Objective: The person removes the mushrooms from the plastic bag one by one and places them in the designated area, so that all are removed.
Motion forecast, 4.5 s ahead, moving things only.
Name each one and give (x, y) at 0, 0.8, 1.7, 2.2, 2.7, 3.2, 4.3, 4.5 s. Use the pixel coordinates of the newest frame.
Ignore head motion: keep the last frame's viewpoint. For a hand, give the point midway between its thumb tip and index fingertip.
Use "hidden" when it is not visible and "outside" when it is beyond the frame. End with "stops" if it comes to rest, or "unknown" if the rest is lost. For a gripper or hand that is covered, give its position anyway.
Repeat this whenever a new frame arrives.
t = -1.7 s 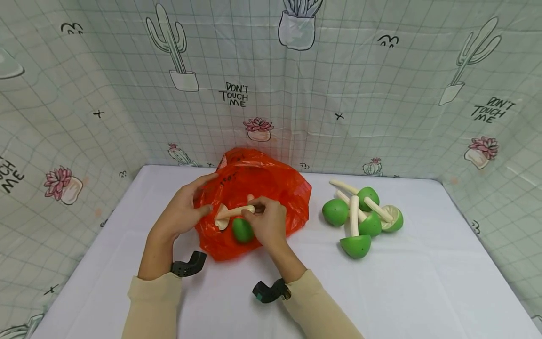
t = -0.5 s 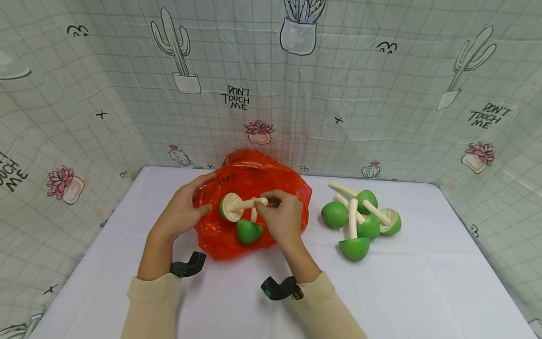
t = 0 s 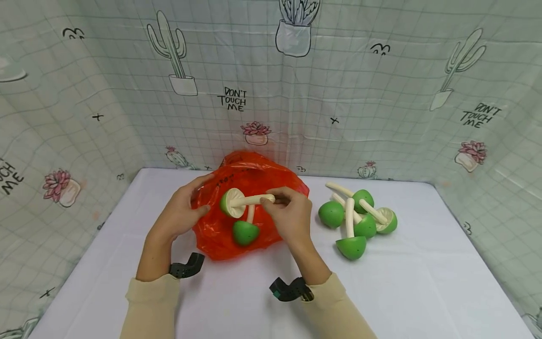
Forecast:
green-capped toy mushroom: (242, 202) (299, 186) (360, 176) (384, 179) (395, 187) (394, 196) (394, 207) (394, 210)
right hand: (266, 195) (331, 185) (393, 181) (414, 186) (424, 195) (423, 203) (408, 223) (405, 222)

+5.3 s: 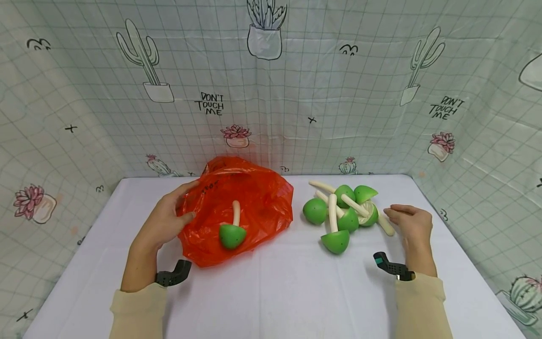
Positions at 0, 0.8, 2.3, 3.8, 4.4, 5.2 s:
green-capped toy mushroom: (234, 230) (234, 230) (234, 230) (229, 227) (231, 215) (284, 184)
right hand: (387, 207) (348, 190) (243, 224) (233, 235) (237, 226) (287, 196)

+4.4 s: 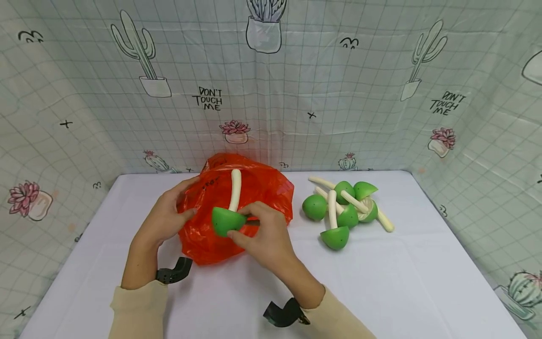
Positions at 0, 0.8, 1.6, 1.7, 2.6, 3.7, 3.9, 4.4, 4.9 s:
green-capped toy mushroom: (230, 212) (284, 180) (352, 189) (359, 192) (376, 224) (373, 228) stops
right hand: (236, 223) (287, 192) (353, 199) (359, 201) (377, 230) (374, 234) (373, 234) (374, 233) (375, 229)

